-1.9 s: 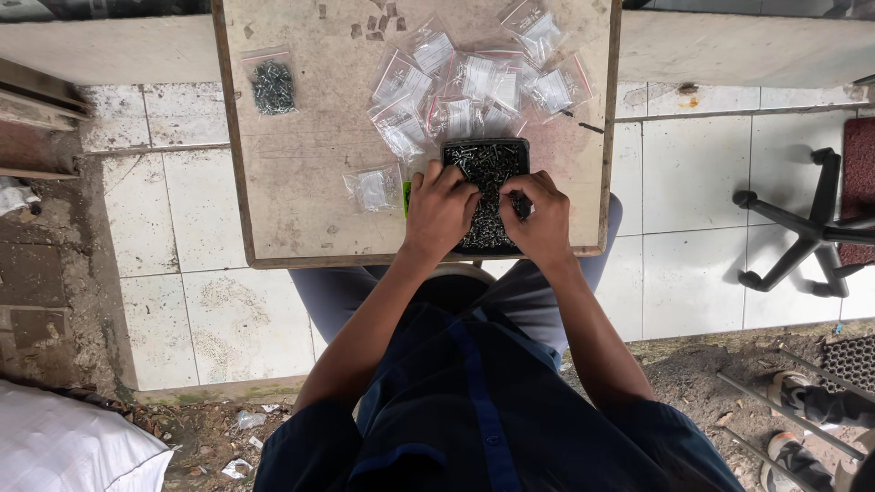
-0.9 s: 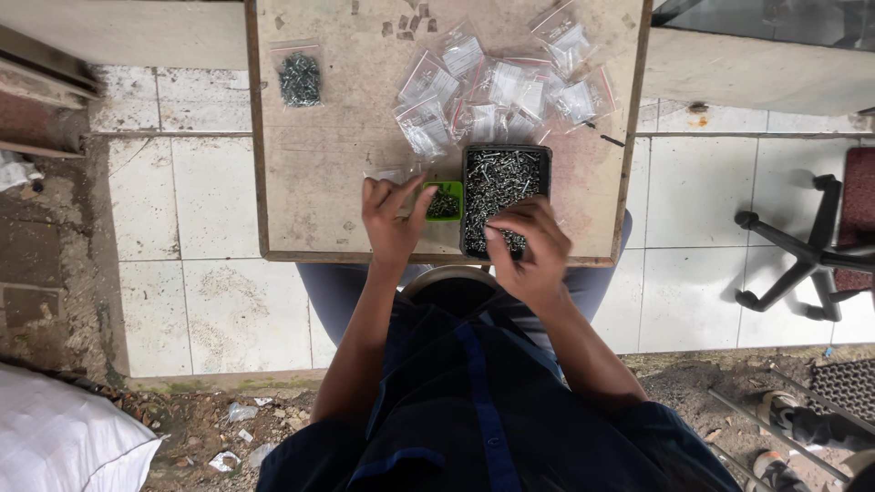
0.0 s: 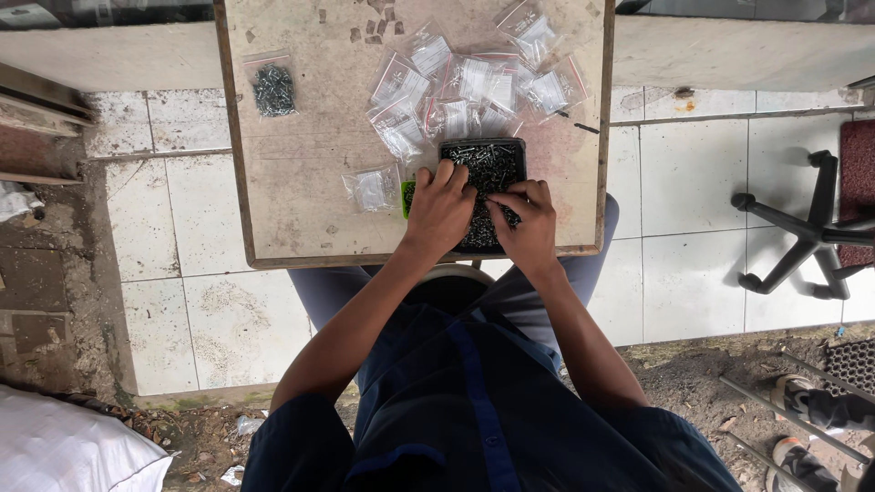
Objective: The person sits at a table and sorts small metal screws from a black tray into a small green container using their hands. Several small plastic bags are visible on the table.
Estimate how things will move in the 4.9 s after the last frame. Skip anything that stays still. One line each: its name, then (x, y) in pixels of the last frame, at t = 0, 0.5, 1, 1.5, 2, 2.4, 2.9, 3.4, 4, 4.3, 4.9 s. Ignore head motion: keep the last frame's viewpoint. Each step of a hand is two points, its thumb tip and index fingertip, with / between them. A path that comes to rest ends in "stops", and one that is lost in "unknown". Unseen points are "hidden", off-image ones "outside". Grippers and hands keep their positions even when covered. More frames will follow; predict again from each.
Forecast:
small metal screw: hidden hidden hidden hidden (502, 201) (506, 196) (492, 199) (506, 203) (515, 201) (518, 202) (522, 202)
left hand: (469, 195)/(461, 200) (443, 199)/(445, 196) (410, 205)/(410, 195) (466, 208)/(463, 203) (472, 200)/(465, 208) (470, 200)/(469, 201) (414, 204)/(414, 195) (462, 201)/(458, 222) (467, 206)/(459, 222) (464, 207)/(462, 219) (429, 197)/(430, 198)
right hand: (491, 196)/(489, 196) (503, 195)/(497, 190) (458, 203)/(460, 192) (492, 205)/(491, 203) (505, 204)/(502, 201) (508, 199)/(506, 197) (496, 198)/(491, 200) (510, 203)/(506, 204) (516, 200)/(517, 202) (518, 202)/(518, 204) (525, 200)/(524, 203)

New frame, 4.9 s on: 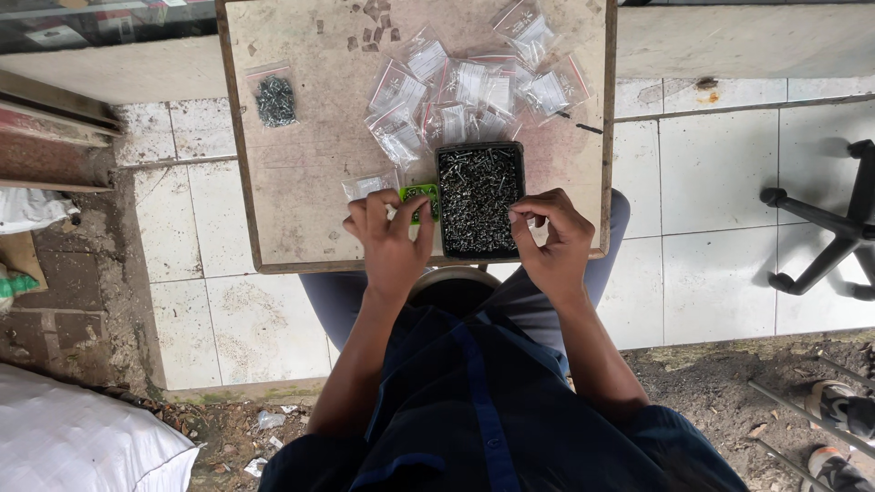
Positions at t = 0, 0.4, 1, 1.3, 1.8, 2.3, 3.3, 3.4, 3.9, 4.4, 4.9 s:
small metal screw: (511, 209) (438, 210) hidden hidden hidden hidden hidden hidden hidden hidden hidden
small metal screw: hidden hidden hidden (489, 206) (487, 201) (448, 197) hidden hidden hidden hidden hidden
left hand: (421, 205)/(423, 206) (377, 208)/(380, 196) (467, 202)/(457, 217) (467, 198)/(460, 209) (422, 209)/(420, 206) (401, 203)/(399, 196) (443, 204)/(442, 206) (420, 205)/(420, 205) (414, 206)/(411, 199) (464, 209)/(458, 215) (459, 204)/(451, 205)
right hand: (515, 207)/(512, 210) (448, 215)/(437, 211) (483, 208)/(482, 209) (492, 206)/(489, 207) (494, 204)/(486, 203) (459, 206)/(447, 196) (478, 210)/(475, 208) (479, 205)/(477, 204) (463, 219)/(463, 201) (484, 209)/(484, 208) (488, 209)/(489, 211)

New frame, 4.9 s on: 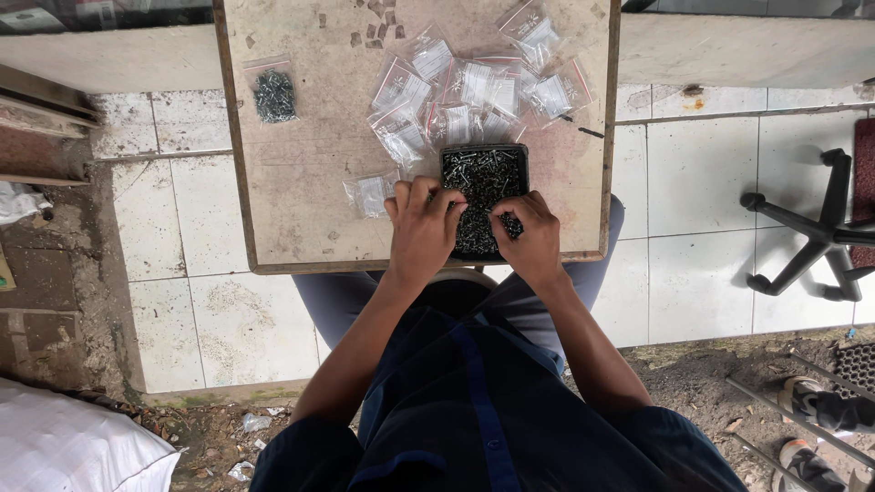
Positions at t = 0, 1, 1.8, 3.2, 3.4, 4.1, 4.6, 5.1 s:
small metal screw: (492, 212) (444, 211) hidden hidden hidden hidden hidden hidden
small metal screw: hidden hidden hidden hidden (484, 214) (504, 215) (490, 207) hidden
left hand: (465, 205)/(457, 206) (385, 198)/(387, 185) (472, 217)/(463, 221) (470, 209)/(458, 210) (465, 208)/(457, 213) (477, 204)/(468, 210) (435, 206)/(436, 206) (390, 202)/(386, 186)
right hand: (493, 211)/(494, 212) (446, 212)/(447, 212) (489, 217)/(488, 217) (478, 217)/(481, 218) (488, 216)/(487, 216) (509, 217)/(506, 215) (497, 207)/(491, 204) (446, 214)/(441, 204)

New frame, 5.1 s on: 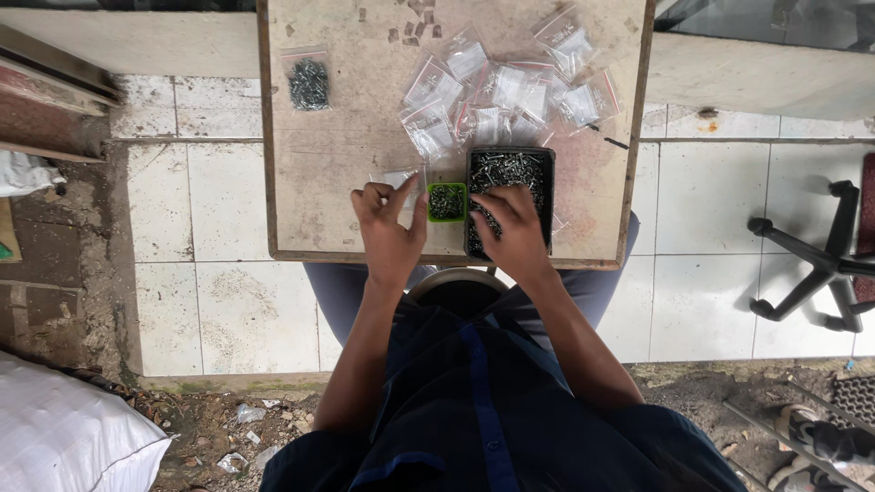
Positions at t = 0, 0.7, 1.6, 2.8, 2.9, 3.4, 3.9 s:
left hand: (421, 192)/(419, 177) (490, 211)/(481, 218) (419, 184)/(420, 175) (504, 201)/(497, 204) (503, 201)/(498, 203) (501, 202)/(499, 200) (499, 199)/(492, 203)
right hand: (475, 208)/(472, 198) (504, 220)/(508, 219) (478, 210)/(472, 196) (535, 220)/(535, 221) stops

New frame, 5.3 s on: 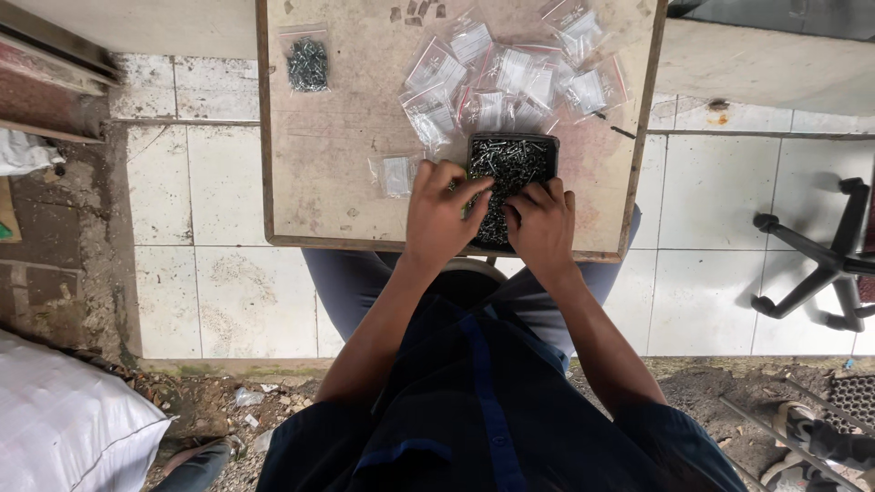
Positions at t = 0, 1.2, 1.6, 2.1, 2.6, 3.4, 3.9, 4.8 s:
small metal screw: hidden hidden hidden hidden (541, 197) (505, 203) hidden hidden
left hand: (488, 191)/(491, 184) (499, 184)/(492, 189) (424, 186)/(423, 184) (473, 193)/(476, 189) (487, 195)/(485, 203) (430, 187)/(429, 188) (477, 201)/(478, 189) (500, 206)/(489, 215)
right hand: (505, 204)/(509, 203) (532, 195)/(531, 191) (493, 224)/(495, 214) (496, 201)/(498, 198) (544, 200)/(543, 191) (504, 206)/(502, 196) (498, 213)/(500, 211) (535, 197)/(536, 192)

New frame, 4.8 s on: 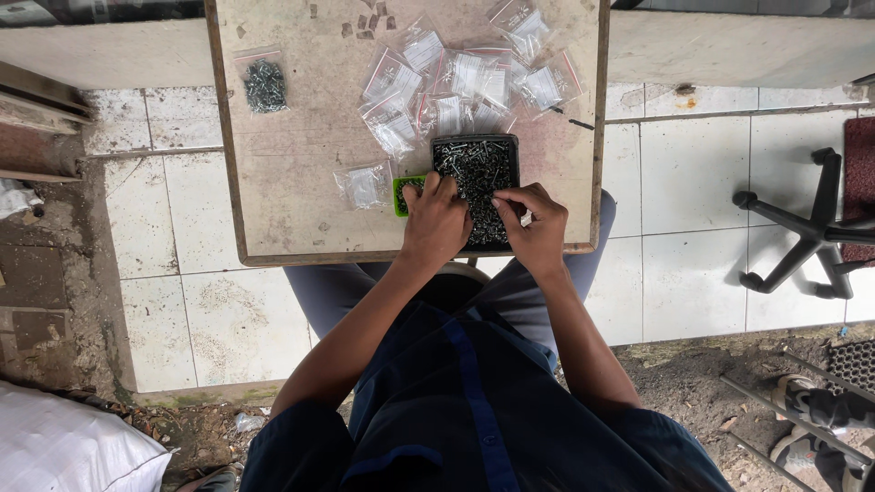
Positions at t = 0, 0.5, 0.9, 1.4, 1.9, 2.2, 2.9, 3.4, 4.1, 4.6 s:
small metal screw: (494, 197) (498, 195) (461, 207) hidden hidden hidden hidden hidden hidden hidden
small metal screw: hidden hidden hidden hidden (474, 204) (484, 209) (485, 202) (485, 208) (485, 204) (439, 191)
left hand: (467, 208)/(456, 218) (452, 208)/(451, 211) (394, 200)/(386, 198) (454, 207)/(450, 195) (458, 200)/(452, 204) (466, 202)/(455, 202) (453, 192)/(452, 193) (471, 201)/(460, 208) (425, 185)/(421, 189) (384, 196)/(385, 191)
right hand: (496, 196)/(496, 192) (498, 196)/(499, 193) (461, 211)/(461, 209) (464, 215)/(466, 207) (478, 205)/(475, 202) (487, 209)/(484, 207) (486, 203)/(482, 198) (489, 208)/(486, 203) (487, 204)/(485, 201) (445, 199)/(438, 191)

